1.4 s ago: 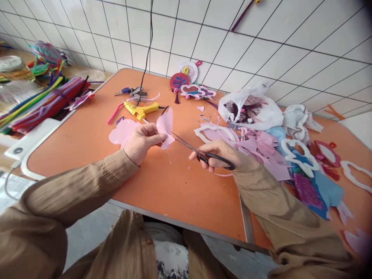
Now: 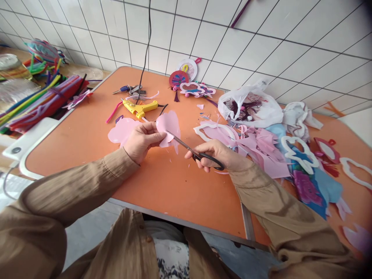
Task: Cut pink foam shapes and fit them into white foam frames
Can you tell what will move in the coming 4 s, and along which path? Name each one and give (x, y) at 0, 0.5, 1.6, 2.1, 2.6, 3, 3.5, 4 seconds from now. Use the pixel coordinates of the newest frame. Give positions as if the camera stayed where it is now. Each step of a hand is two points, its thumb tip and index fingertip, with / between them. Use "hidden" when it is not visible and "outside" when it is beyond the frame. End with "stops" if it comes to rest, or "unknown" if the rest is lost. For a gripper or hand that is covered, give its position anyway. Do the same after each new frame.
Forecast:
black-handled scissors: (194, 153) (193, 152) (186, 153) stops
right hand: (197, 163)/(186, 161) (198, 160)/(187, 161) (190, 160)/(178, 162) (190, 160)/(178, 161) (191, 159)/(177, 161) (189, 160)/(178, 162) stops

